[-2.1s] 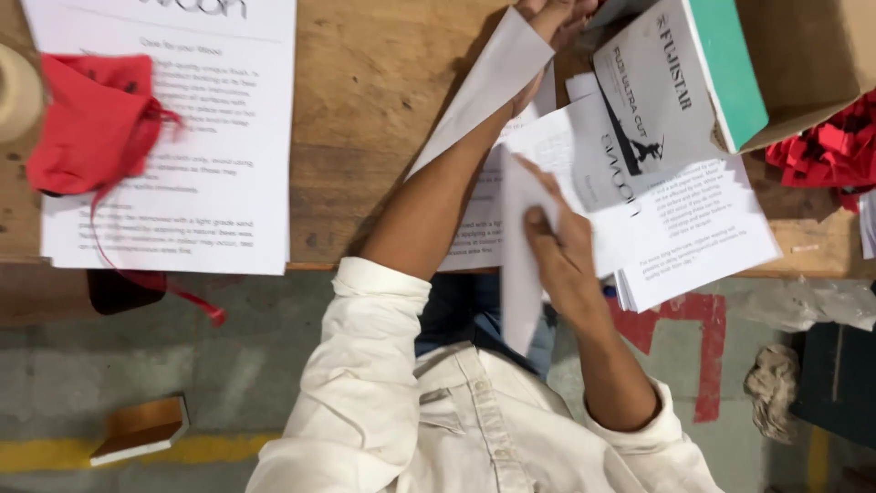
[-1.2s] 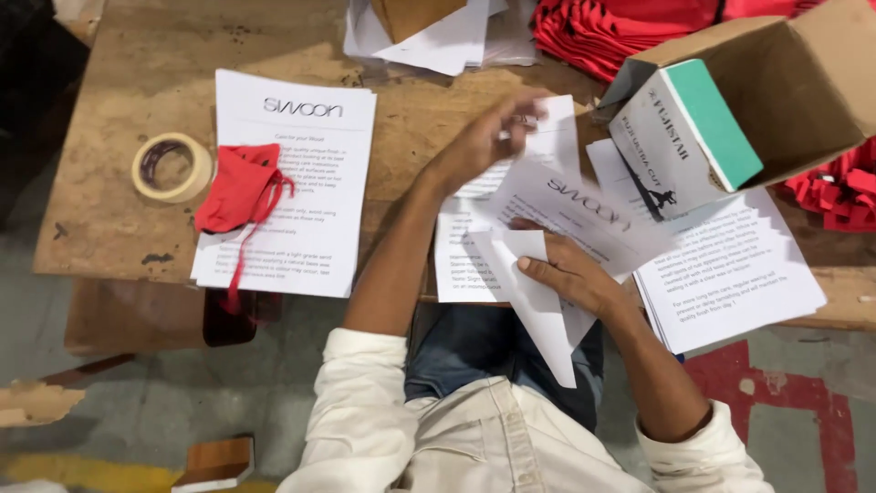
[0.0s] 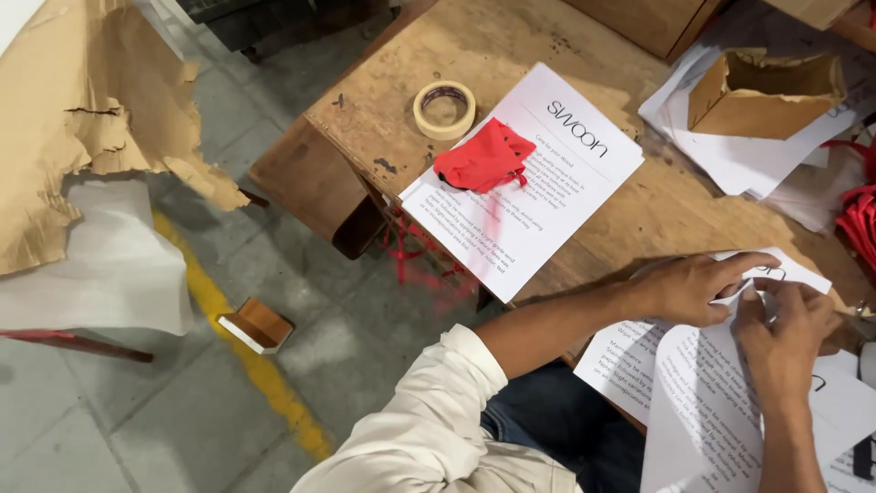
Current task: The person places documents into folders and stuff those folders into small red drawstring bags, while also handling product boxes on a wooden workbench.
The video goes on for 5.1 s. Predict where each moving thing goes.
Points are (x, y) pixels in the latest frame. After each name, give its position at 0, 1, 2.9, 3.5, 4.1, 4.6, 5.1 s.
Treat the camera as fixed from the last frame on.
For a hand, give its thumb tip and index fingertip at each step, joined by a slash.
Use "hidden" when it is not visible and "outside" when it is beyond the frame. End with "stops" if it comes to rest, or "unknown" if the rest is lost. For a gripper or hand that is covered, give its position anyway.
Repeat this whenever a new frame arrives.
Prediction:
Swoon metal care sheet: (725, 404) (694, 355) hidden (685, 308) (683, 306) (682, 303) (673, 313)
left hand: (719, 312)/(775, 260) (694, 212)/(682, 172) (523, 124)/(502, 84) (680, 213)/(676, 173) (670, 231)/(671, 181) (664, 242)/(672, 181) (661, 247)/(699, 184)
right hand: (750, 301)/(767, 293) (725, 240)/(729, 238) unknown

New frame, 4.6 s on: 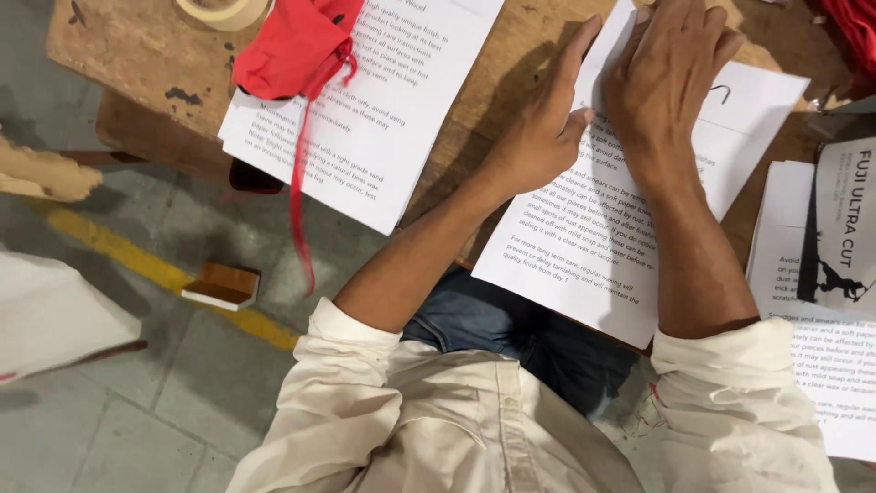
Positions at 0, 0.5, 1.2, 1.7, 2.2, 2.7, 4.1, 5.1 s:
Swoon metal care sheet: (630, 185) (642, 208) (678, 214) (628, 196) stops
left hand: (596, 115)/(589, 23) (589, 128)/(623, 27) (621, 128)/(680, 25) (764, 22)/outside (759, 27)/outside (727, 67)/(736, 56) outside outside
right hand: (661, 36)/(650, 13) (661, 36)/(668, 21) (582, 132)/(618, 61) (519, 184)/(521, 123) (565, 183)/(559, 170) outside outside outside

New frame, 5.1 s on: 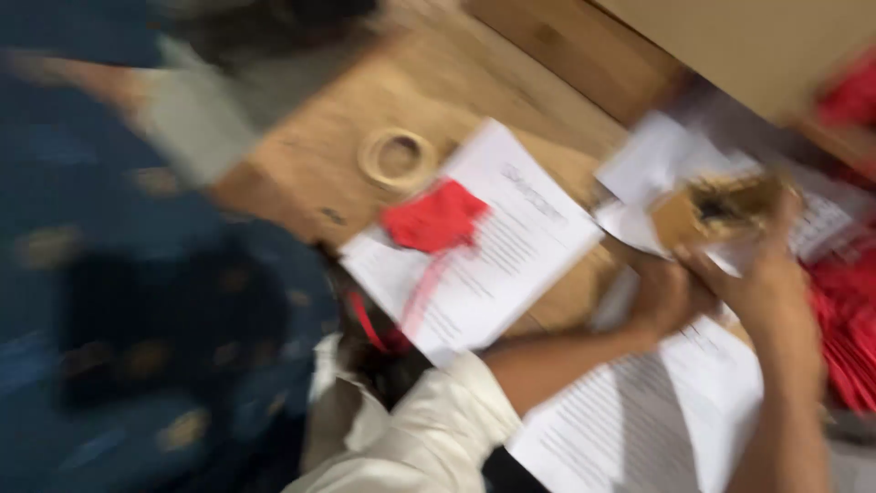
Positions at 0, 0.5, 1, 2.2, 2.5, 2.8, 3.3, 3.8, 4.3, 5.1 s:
small brown cardboard box: (719, 216) hidden hidden hidden hidden hidden (724, 186) stops
Swoon media unit instruction sheet: (739, 246) (750, 205) (759, 169) (715, 210) (725, 220) (714, 220) stops
left hand: (672, 248)/(683, 259) (650, 185)/(651, 180) (702, 251)/(698, 235) (700, 258)/(691, 263) (708, 262)/(691, 265) (713, 267)/(689, 268) (707, 265)/(682, 267) (697, 260)/(683, 260) (692, 259)/(682, 259) (671, 257)/(660, 249)

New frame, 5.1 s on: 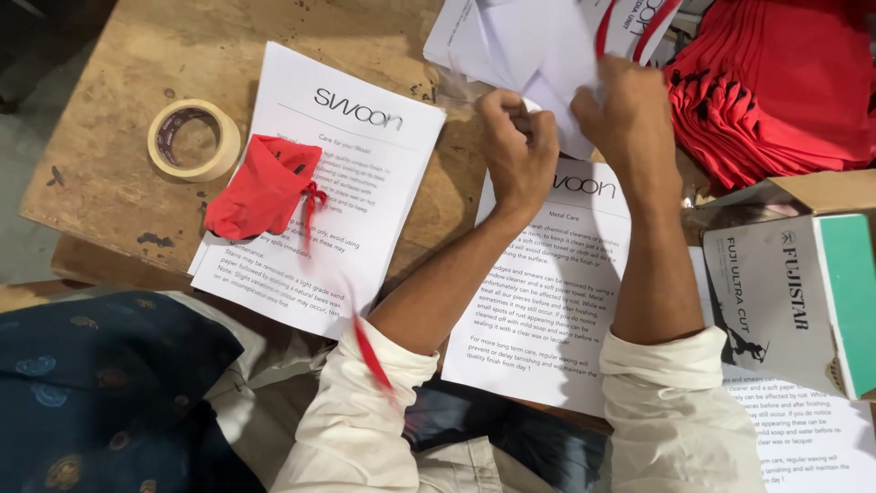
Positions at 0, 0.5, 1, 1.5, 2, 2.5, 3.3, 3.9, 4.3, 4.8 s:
small brown cardboard box: (549, 10) (549, 10) (549, 10) (549, 10) (549, 10) (541, 17) outside outside hidden hidden
Swoon media unit instruction sheet: (575, 55) (582, 54) (572, 63) (566, 89) (570, 113) (573, 127) (573, 127) (573, 51) (572, 182) (578, 323)
left hand: (544, 115)/(530, 111) (530, 133)/(535, 74) (555, 123)/(518, 96) (527, 120)/(496, 59) (510, 116)/(492, 76) (510, 114)/(501, 77) (507, 112)/(504, 110) (514, 98)/(498, 79) (497, 101)/(487, 69) (525, 107)/(504, 79)
right hand: (581, 96)/(595, 79) (581, 104)/(579, 71) (589, 134)/(590, 135) (589, 170)/(586, 153) (532, 86)/(568, 8) (532, 80)/(546, 22) outside (552, 162)/(559, 128) (581, 285)/(588, 283) (519, 389)/(531, 360)

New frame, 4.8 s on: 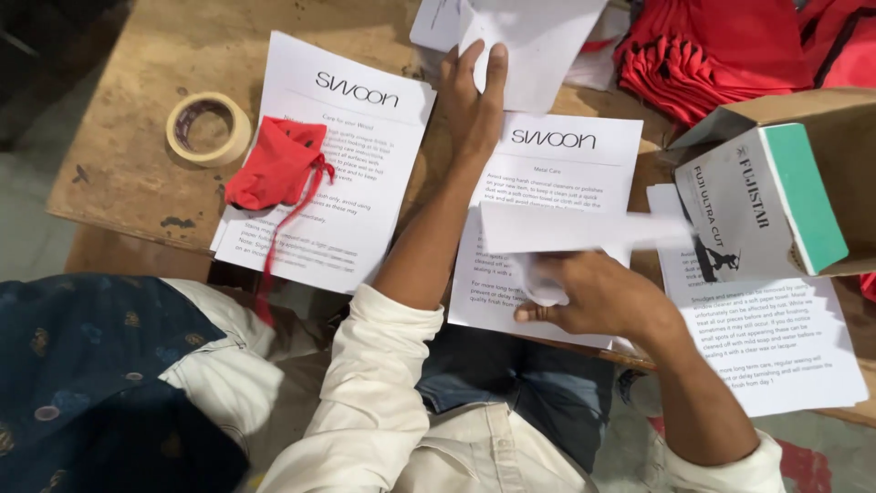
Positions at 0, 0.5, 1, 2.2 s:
Swoon media unit instruction sheet: (575, 233) (557, 222) (556, 237) (565, 222)
left hand: (502, 54)/(482, 43) (499, 62)/(498, 56) (511, 129)/(480, 70) (512, 121)/(496, 73)
right hand: (531, 300)/(538, 281) (489, 210)/(508, 162) (479, 218)/(499, 170) (520, 135)/(528, 125)

